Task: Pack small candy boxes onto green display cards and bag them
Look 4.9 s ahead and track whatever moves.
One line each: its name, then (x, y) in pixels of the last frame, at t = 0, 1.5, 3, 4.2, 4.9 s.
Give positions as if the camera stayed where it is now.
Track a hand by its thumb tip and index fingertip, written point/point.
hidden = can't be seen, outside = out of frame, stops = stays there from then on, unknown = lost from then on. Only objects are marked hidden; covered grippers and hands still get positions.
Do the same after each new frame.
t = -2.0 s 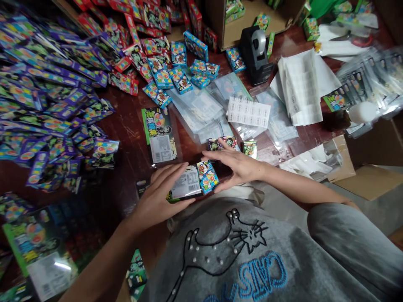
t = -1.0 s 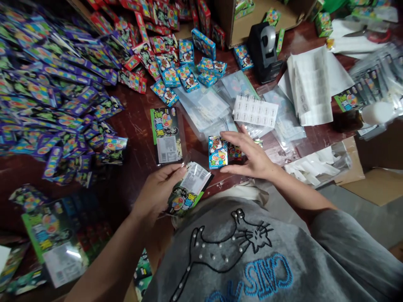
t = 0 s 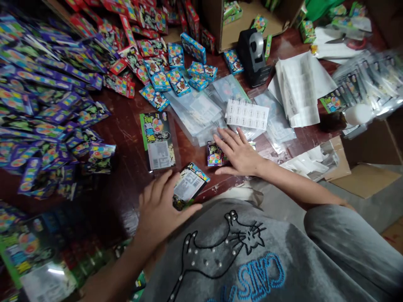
green display card in clear bag: (187, 185) (197, 174) (218, 163) (196, 165) (205, 167)
green candy box: (252, 146) (256, 152) (246, 126) hidden hidden
left hand: (194, 197)/(179, 172) (198, 182)/(196, 159) (223, 156)/(211, 137) (189, 155)/(171, 137) (192, 152)/(187, 144)
right hand: (214, 176)/(211, 138) (242, 174)/(240, 138) (233, 136)/(224, 129) (211, 148)/(216, 133) (208, 145)/(202, 137)

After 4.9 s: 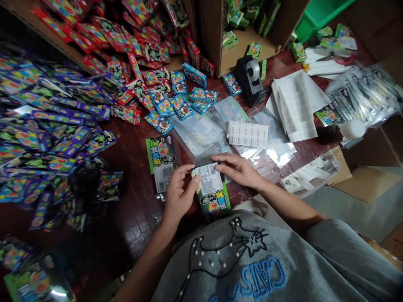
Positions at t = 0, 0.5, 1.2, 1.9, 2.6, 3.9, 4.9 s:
green display card in clear bag: (211, 190) (213, 189) (232, 180) (231, 177) (223, 188) (218, 201) (221, 204)
left hand: (197, 175)/(192, 166) (202, 167)/(198, 166) (235, 157)/(229, 160) (230, 159)/(225, 158) (223, 174)/(213, 167) (200, 183)/(200, 180) (210, 186)/(206, 182)
right hand: (213, 169)/(207, 160) (215, 166)/(216, 165) (247, 119)/(243, 114) (247, 157)/(238, 142) (229, 165)/(220, 139) (221, 181)/(226, 148) (230, 177)/(224, 144)

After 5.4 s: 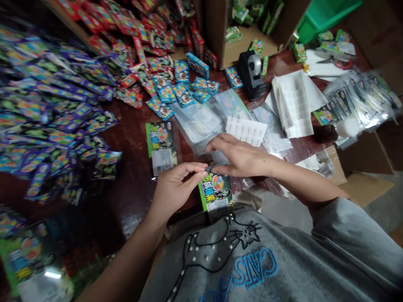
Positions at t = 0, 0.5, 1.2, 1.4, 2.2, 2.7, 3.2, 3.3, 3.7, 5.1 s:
green display card in clear bag: (216, 194) (65, 245) (5, 277) stops
green display card in clear bag: (162, 147) (162, 147) (165, 160) (170, 166) (177, 199) (165, 178) (156, 171) stops
blue candy box: (160, 107) (160, 107) (160, 107) (160, 107) (160, 107) (160, 107) (156, 107) (165, 113) (148, 119) (200, 143)
purple candy packet: (110, 159) (110, 159) (110, 159) (110, 159) (110, 159) (110, 159) (109, 160) (117, 160) (105, 157) (185, 147)
left hand: (207, 173)/(205, 172) outside (160, 180)/(151, 166) (169, 164)/(151, 154) (186, 204)/(187, 190) (162, 177)/(165, 177) (111, 187)/(102, 166) (99, 178)/(109, 152) (112, 163)/(89, 133) (141, 103)/(122, 93)
right hand: (215, 169)/(210, 160) (39, 196)/(55, 195) (178, 200)/(174, 174) (187, 205)/(177, 184) (177, 188)/(180, 175) (172, 172)/(179, 173) (166, 132)/(143, 111) (171, 121)/(144, 107) (146, 131)/(141, 110) (254, 39)/(259, 19)

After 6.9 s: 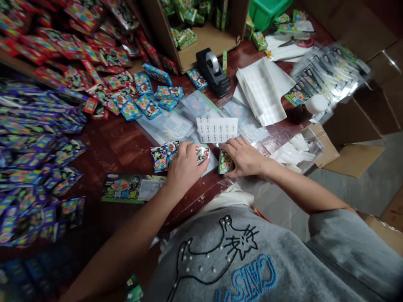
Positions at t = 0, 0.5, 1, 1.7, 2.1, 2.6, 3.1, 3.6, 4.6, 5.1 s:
green display card in clear bag: (135, 189) (145, 188) (155, 215) (155, 213) (157, 213) (157, 211) (161, 207) (162, 202) (178, 193) (184, 192)
blue candy box: (172, 151) (172, 151) (172, 151) (172, 151) (173, 191) (175, 194) (176, 191) hidden hidden hidden
purple candy packet: (160, 159) (160, 159) (158, 162) (167, 194) hidden hidden hidden hidden hidden hidden
red candy box: (201, 155) hidden hidden hidden (187, 160) (187, 160) (187, 160) (187, 160) hidden hidden
green candy box: (225, 162) (209, 154) (209, 154) (209, 154) (209, 154) (209, 154) (209, 154) (209, 154) (195, 184) (200, 182)
left hand: (206, 159)/(198, 146) (145, 206)/(147, 173) (167, 222)/(140, 212) (165, 222)/(140, 207) (168, 221)/(146, 204) (165, 221)/(145, 202) (171, 215)/(151, 198) (171, 209)/(152, 191) (183, 204)/(167, 182) (188, 203)/(175, 181)
right hand: (225, 174)/(219, 148) (172, 182)/(167, 140) (168, 179)/(155, 153) (181, 190)/(159, 158) (186, 194)/(164, 187) (189, 200)/(166, 187) (189, 198)/(166, 185) (182, 212)/(163, 179) (199, 202)/(181, 175) (203, 196)/(188, 175)

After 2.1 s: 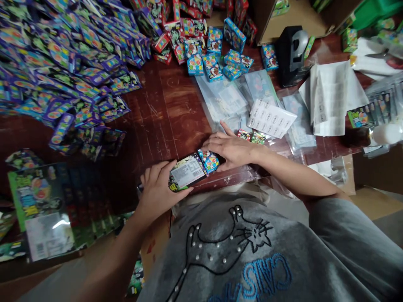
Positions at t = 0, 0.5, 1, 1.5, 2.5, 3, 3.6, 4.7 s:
green display card in clear bag: (183, 174) (184, 173) (189, 171) (196, 166) (209, 164) (214, 166) (232, 152) (242, 144)
green candy box: (258, 138) (258, 138) (258, 138) (258, 138) (235, 163) (240, 163) hidden hidden
left hand: (188, 186)/(175, 162) (188, 185)/(176, 160) (194, 182)/(182, 158) (197, 176)/(186, 153) (208, 176)/(201, 151) (212, 177)/(209, 152) (231, 146)/(218, 118) (234, 127)/(228, 130)
right hand: (216, 169)/(199, 153) (220, 175)/(204, 154) (217, 174)/(202, 153) (212, 183)/(206, 145) (227, 181)/(219, 149) (234, 177)/(226, 152) (249, 138)/(246, 122) (248, 123)/(245, 132)

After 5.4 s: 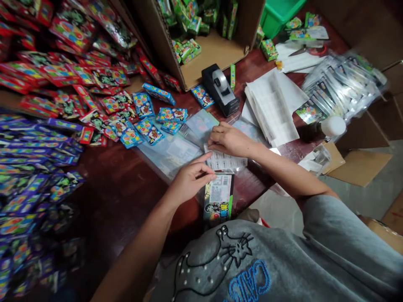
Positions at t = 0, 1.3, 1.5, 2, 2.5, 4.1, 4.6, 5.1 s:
green display card in clear bag: (219, 197) (194, 198) (189, 198) (199, 225) (196, 237) (195, 247) outside outside
right hand: (208, 146)/(209, 146) (222, 187)/(229, 146) (214, 193)/(227, 152) (196, 207)/(201, 168) (195, 212)/(193, 176) (185, 230)/(186, 224) outside (159, 199)/(161, 169)

